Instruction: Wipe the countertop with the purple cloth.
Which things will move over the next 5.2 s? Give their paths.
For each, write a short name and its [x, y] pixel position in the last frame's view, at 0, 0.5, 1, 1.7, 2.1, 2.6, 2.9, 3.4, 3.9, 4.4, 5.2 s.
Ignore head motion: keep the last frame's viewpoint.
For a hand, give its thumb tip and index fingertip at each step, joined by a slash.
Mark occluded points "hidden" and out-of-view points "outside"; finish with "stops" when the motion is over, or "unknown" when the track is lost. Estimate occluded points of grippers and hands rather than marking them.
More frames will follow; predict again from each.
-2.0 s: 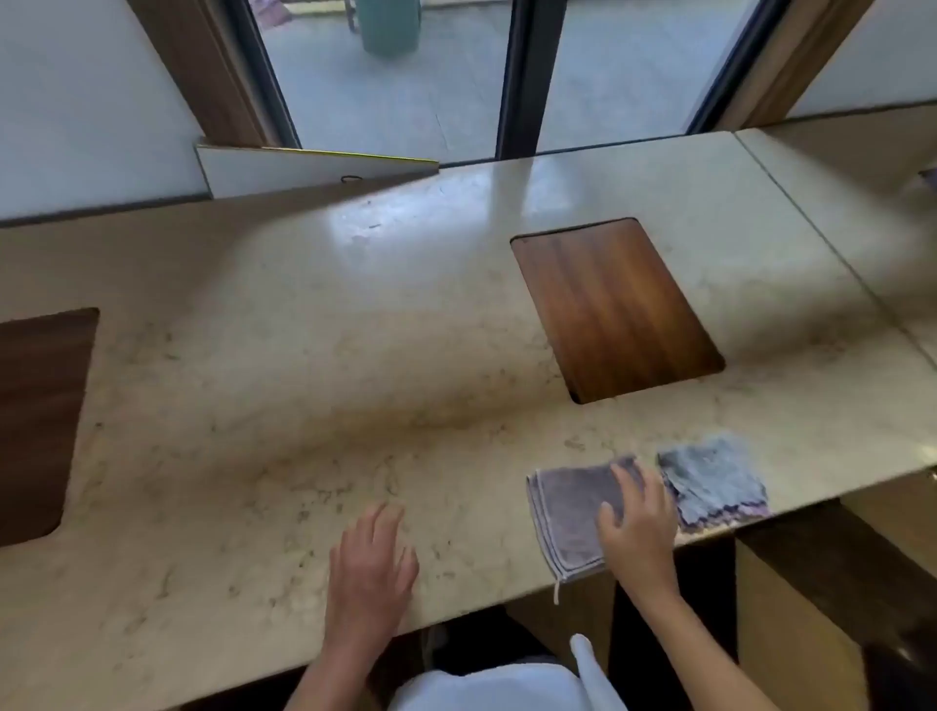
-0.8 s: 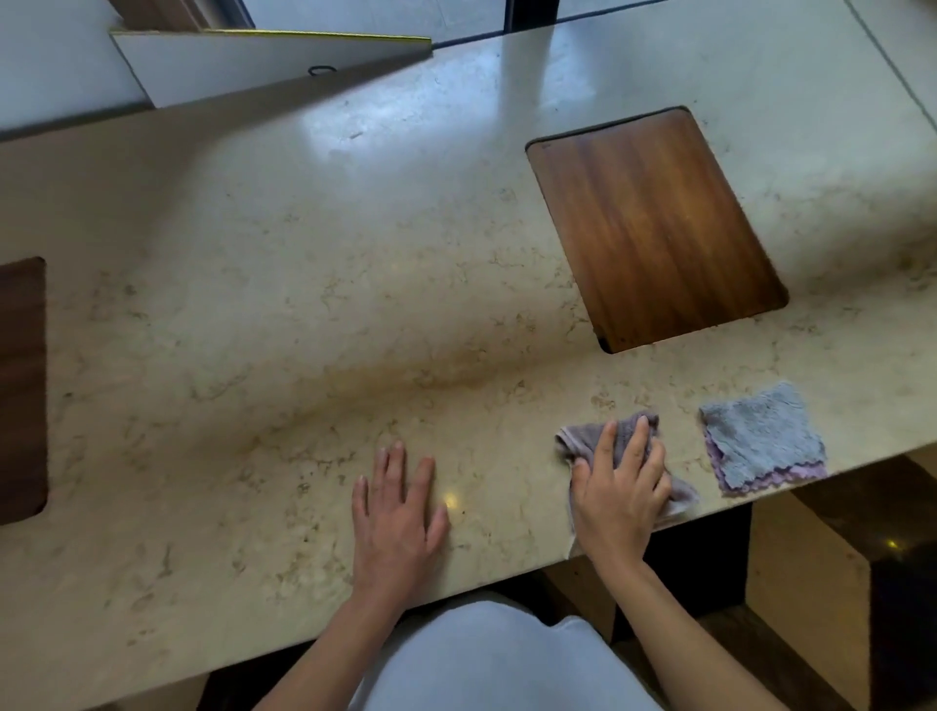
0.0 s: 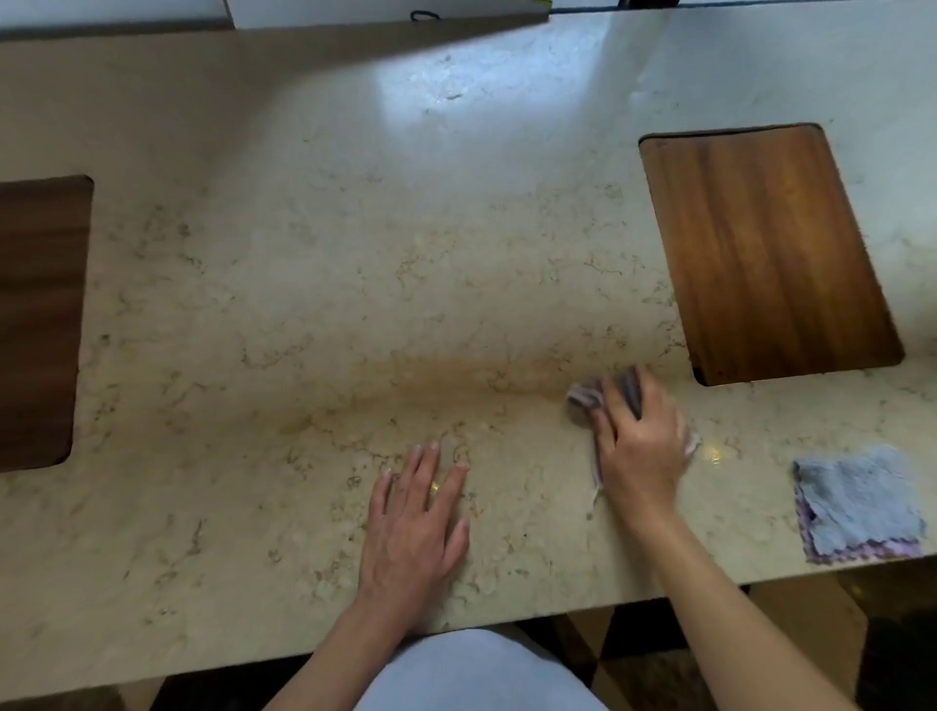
purple cloth: [627, 416] [523, 451] [411, 502] [454, 444] [338, 452] [372, 298] [279, 486] [195, 601] [241, 591] [304, 578] [473, 315]
left hand: [456, 520]/[452, 465] [352, 532]/[333, 482] [291, 534]/[272, 486] [214, 463]/[193, 415] [209, 463]/[193, 421] [194, 457]/[192, 418] [149, 469]/[152, 428] [120, 484]/[129, 439] [154, 484]/[142, 433] [213, 468]/[200, 426] [292, 454]/[273, 411]
right hand: [597, 406]/[607, 380] [509, 468]/[498, 423] [396, 508]/[379, 476] [433, 449]/[430, 411] [321, 468]/[307, 427] [365, 296]/[357, 275] [273, 509]/[238, 484] [179, 628]/[130, 617] [235, 616]/[180, 602] [308, 596]/[253, 589] [465, 326]/[445, 286]

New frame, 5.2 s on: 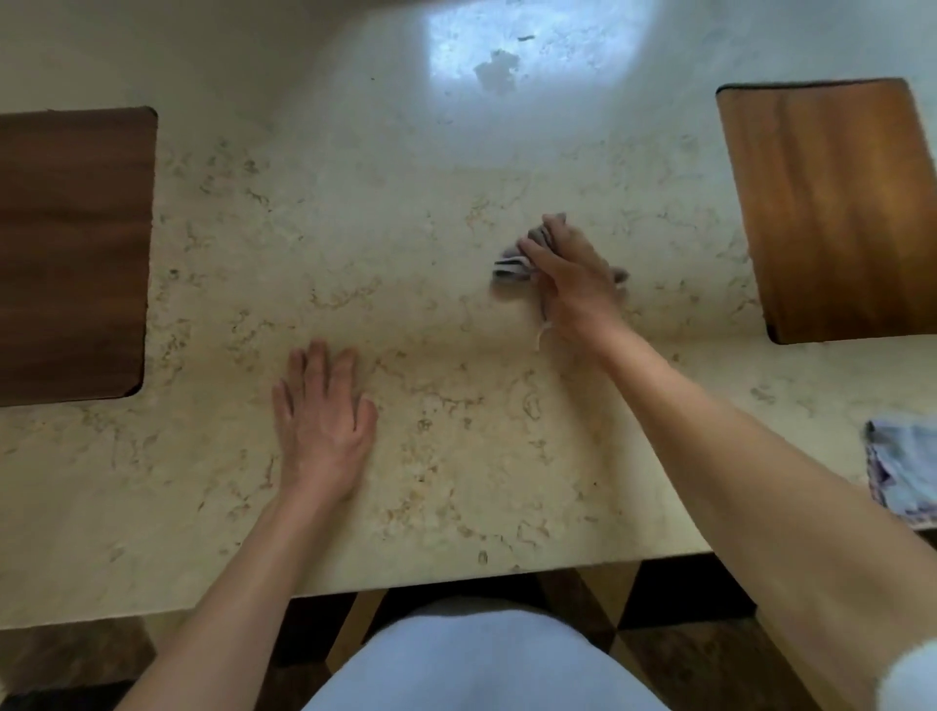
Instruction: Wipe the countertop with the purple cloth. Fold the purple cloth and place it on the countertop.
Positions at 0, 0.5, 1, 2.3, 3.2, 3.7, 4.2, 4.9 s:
purple cloth: [550, 261] [559, 401] [626, 418] [712, 297] [682, 494] [712, 490] [721, 494] [807, 498]
left hand: [363, 395]/[342, 353] [456, 396]/[446, 357] [548, 389]/[518, 349] [643, 430]/[608, 380] [668, 500]/[642, 495] [715, 467]/[695, 471] [671, 473]/[673, 482] [764, 457]/[748, 471]
right hand: [538, 274]/[521, 231] [565, 404]/[526, 389] [633, 427]/[602, 423] [710, 316]/[684, 288] [694, 468]/[689, 450] [737, 423]/[679, 442] [779, 452]/[739, 447] [854, 461]/[892, 490]

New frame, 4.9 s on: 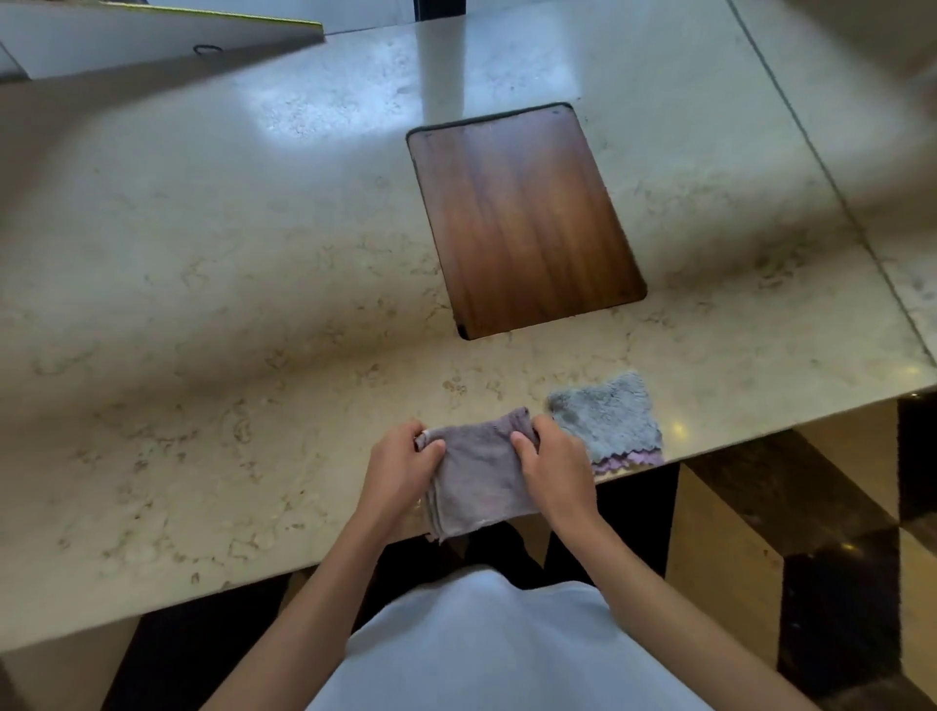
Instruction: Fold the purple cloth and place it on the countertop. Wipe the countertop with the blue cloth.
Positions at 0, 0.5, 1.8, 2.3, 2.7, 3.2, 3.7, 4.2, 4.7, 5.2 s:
purple cloth: [480, 472] [482, 454] [492, 455] stops
blue cloth with scalloped edges: [608, 422] [608, 422] [599, 381] [403, 465] [357, 428] [361, 418] [326, 443] [292, 462] [224, 481] [262, 489]
left hand: [438, 442]/[428, 458] [432, 424]/[419, 404] [561, 377]/[555, 378] [341, 454]/[342, 454] [290, 412]/[289, 388] [249, 461]/[226, 418] [246, 459]/[226, 421] [183, 439]/[159, 398] [170, 438]/[155, 400] [88, 484]/[68, 445]
right hand: [517, 432]/[534, 452] [516, 417]/[521, 397] [652, 364]/[663, 366] [432, 418]/[431, 418] [380, 384]/[386, 345] [312, 442]/[330, 396] [305, 461]/[290, 425] [278, 485]/[252, 442] [190, 506]/[196, 465] [225, 519]/[218, 474]

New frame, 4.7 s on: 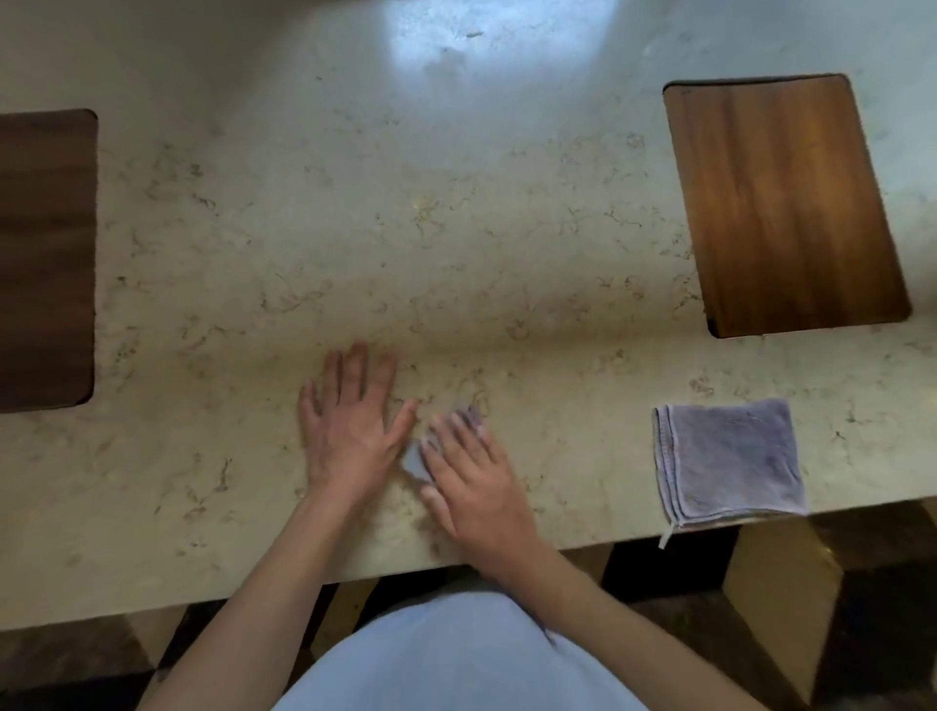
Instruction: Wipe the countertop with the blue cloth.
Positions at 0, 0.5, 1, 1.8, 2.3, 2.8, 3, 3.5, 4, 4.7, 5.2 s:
blue cloth with scalloped edges: [447, 449] [479, 464] [532, 340] [548, 319] [492, 329] [290, 410] [312, 298] [395, 316] [495, 372] [416, 342] [496, 477]
left hand: [410, 399]/[384, 353] [319, 434]/[295, 388] [381, 383]/[361, 332] [323, 393]/[306, 345] [250, 415]/[244, 365] [147, 433]/[134, 382] [150, 435]/[137, 383] [146, 465]/[132, 412] [215, 433]/[203, 388] [248, 404]/[243, 359] [223, 417]/[210, 362]
right hand: [436, 475]/[435, 431] [457, 490]/[456, 444] [518, 349]/[513, 324] [519, 330]/[518, 320] [475, 336]/[484, 326] [278, 419]/[278, 404] [280, 315]/[288, 286] [366, 328]/[387, 294] [484, 362]/[513, 329] [398, 347]/[416, 298] [492, 480]/[521, 435]

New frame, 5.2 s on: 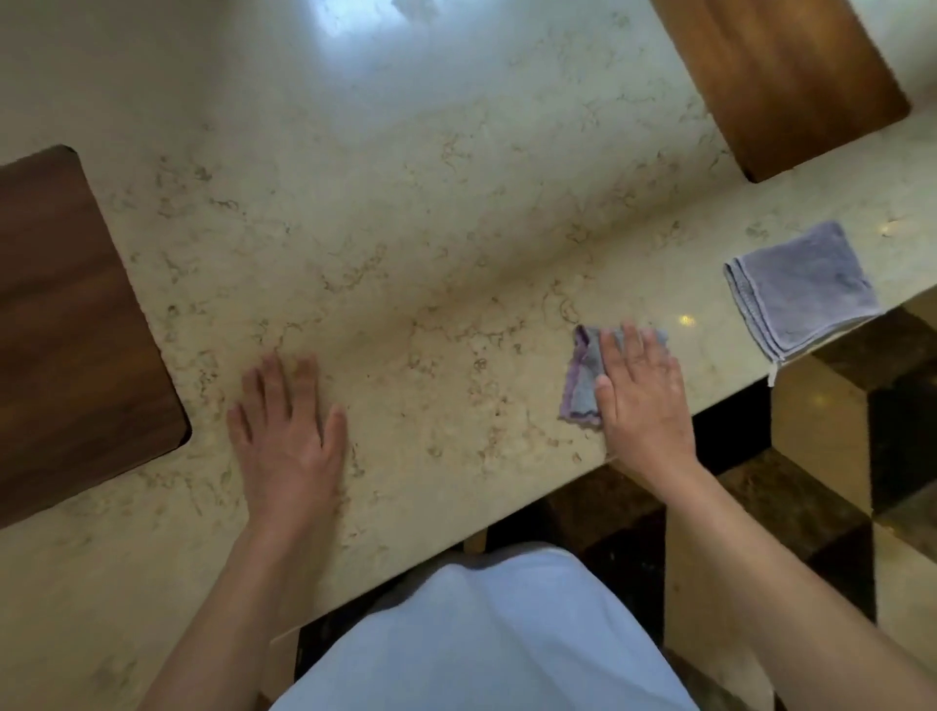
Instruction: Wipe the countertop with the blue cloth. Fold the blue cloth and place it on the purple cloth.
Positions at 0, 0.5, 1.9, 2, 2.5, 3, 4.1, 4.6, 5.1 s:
blue cloth with scalloped edges: [608, 374] [474, 463] [648, 242] [611, 291] [631, 281] [626, 302] [625, 391] [699, 368] [879, 304]
left hand: [332, 406]/[296, 359] [416, 408]/[405, 356] [470, 366]/[441, 328] [514, 354]/[483, 316] [539, 346]/[508, 304] [544, 347]/[511, 304] [607, 377]/[600, 382] [674, 329]/[655, 340] [824, 286]/[817, 289]
right hand: [607, 376]/[615, 328] [477, 472]/[465, 421] [644, 236]/[655, 199] [595, 303]/[604, 248] [628, 290]/[631, 247] [619, 314]/[627, 265] [650, 331]/[639, 321] [731, 319]/[697, 325] [907, 265]/[912, 266]

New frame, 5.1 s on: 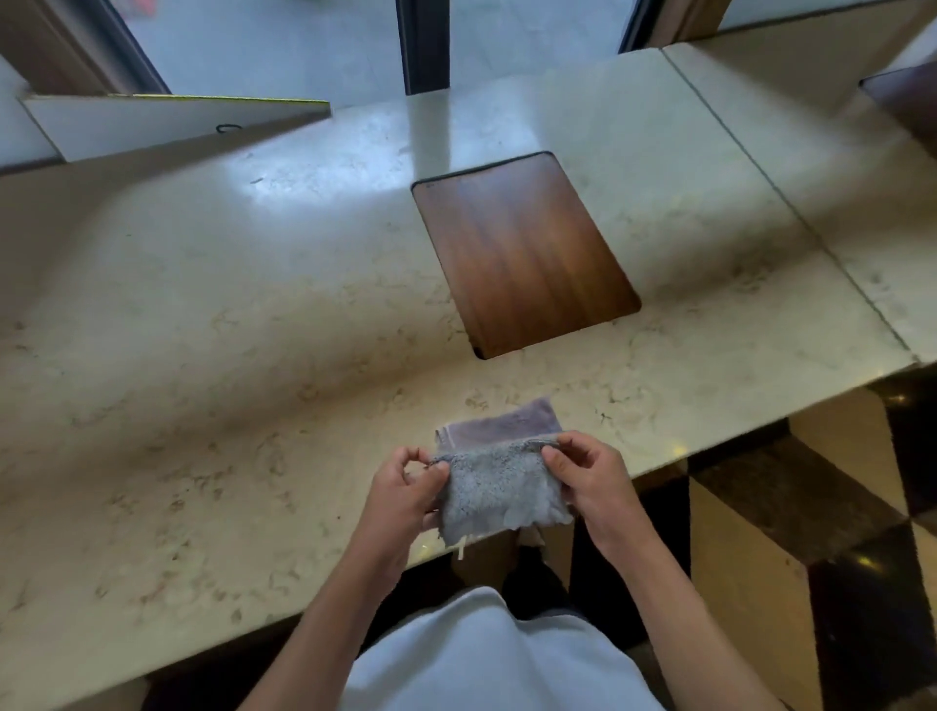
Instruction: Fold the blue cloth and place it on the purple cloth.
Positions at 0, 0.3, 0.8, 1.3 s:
blue cloth with scalloped edges: [501, 490] [630, 469] [627, 428] [630, 416]
left hand: [446, 467]/[436, 470] [574, 456]/[578, 457] [577, 406]/[565, 408] [618, 428]/[601, 385]
right hand: [542, 453]/[538, 455] [653, 430]/[649, 432] [652, 381]/[654, 384] [648, 412]/[642, 376]

